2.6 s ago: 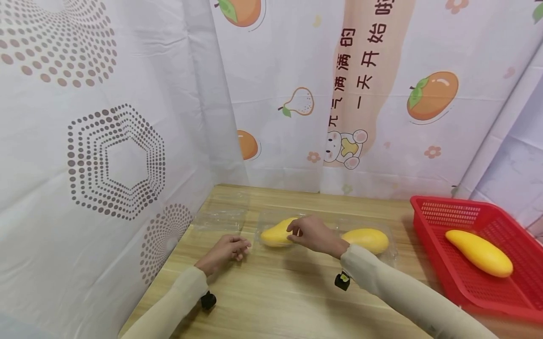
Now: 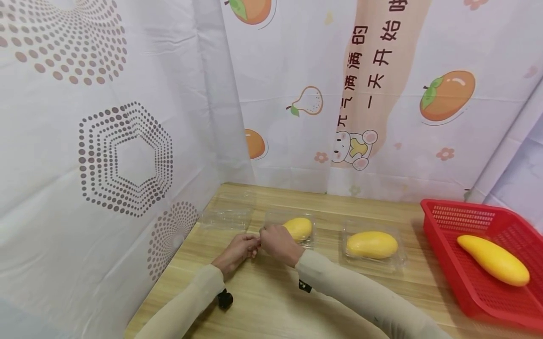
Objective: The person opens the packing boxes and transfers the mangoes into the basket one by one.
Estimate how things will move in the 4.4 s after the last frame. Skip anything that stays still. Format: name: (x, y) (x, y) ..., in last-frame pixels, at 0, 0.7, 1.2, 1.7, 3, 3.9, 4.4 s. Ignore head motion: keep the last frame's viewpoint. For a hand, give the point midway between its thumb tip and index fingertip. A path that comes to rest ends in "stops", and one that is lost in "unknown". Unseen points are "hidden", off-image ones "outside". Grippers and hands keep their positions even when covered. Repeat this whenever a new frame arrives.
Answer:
right hand: (263, 243) (264, 243) (263, 241) (263, 241) (300, 247) (301, 222) (304, 210)

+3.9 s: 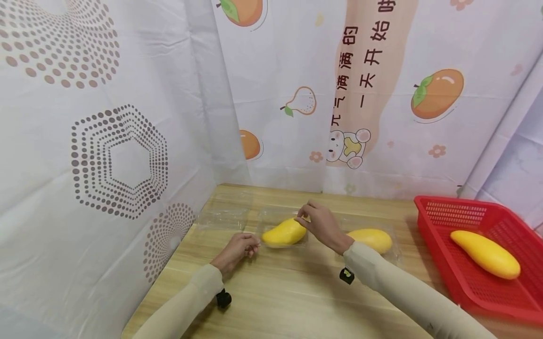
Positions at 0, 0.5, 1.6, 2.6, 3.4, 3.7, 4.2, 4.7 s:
right hand: (296, 221) (299, 209) (308, 196) (309, 212) (309, 220) (309, 220) (310, 216) (299, 218)

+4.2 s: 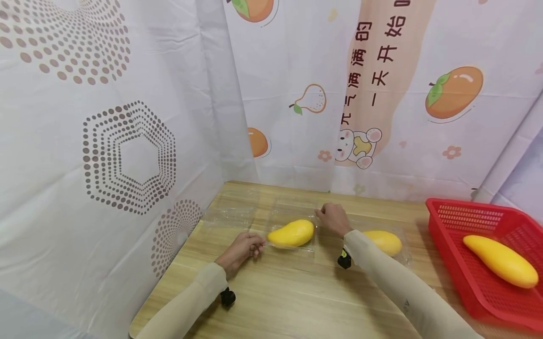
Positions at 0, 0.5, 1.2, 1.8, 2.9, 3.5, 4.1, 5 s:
yellow mango: (293, 234) (293, 234) (289, 234) (289, 235) (290, 234) (292, 227) (296, 222) (310, 215)
right hand: (318, 216) (306, 218) (298, 233) (297, 235) (298, 235) (300, 229) (305, 225) (320, 219)

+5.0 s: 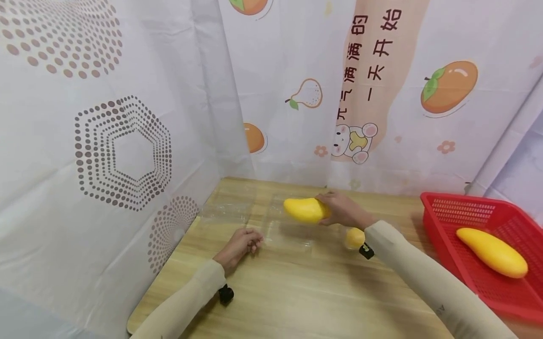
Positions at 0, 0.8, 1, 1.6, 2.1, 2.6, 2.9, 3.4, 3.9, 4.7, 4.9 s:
yellow mango: (306, 210) (320, 204) (327, 202) (339, 199) (352, 201) (367, 201) (373, 202) (383, 201) (392, 202) (408, 202) (414, 204)
right hand: (316, 214) (330, 209) (337, 207) (350, 204) (361, 208) (377, 208) (383, 209) (393, 210) (401, 212) (419, 214) (420, 213)

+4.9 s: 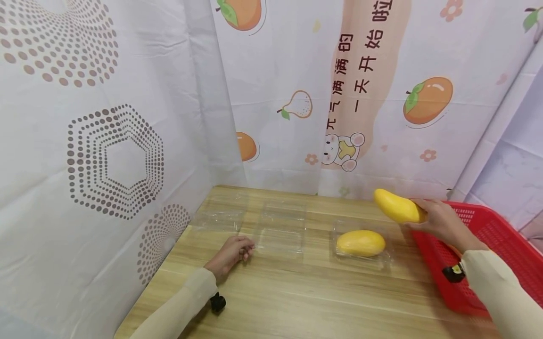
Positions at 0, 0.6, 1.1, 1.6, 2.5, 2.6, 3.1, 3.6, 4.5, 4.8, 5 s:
yellow mango: (400, 208) (416, 211) (430, 216) (443, 221) (448, 238) (449, 240) (450, 248) (452, 250) (455, 253) stops
right hand: (406, 217) (424, 222) (439, 226) (453, 231) (458, 250) (459, 251) (456, 258) unknown

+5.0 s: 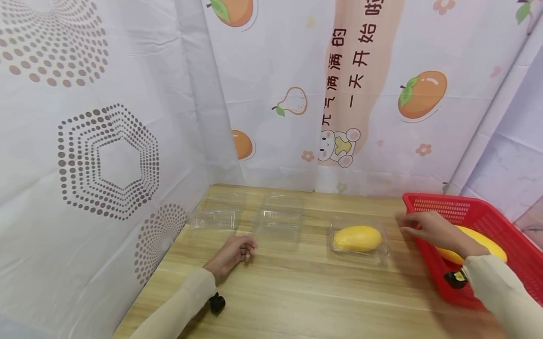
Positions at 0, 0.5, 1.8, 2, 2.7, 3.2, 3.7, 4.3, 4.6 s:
left hand: (252, 245) (275, 250) (313, 261) (316, 262) (326, 260) (331, 259) stops
right hand: (401, 231) (378, 231) (337, 250) stops

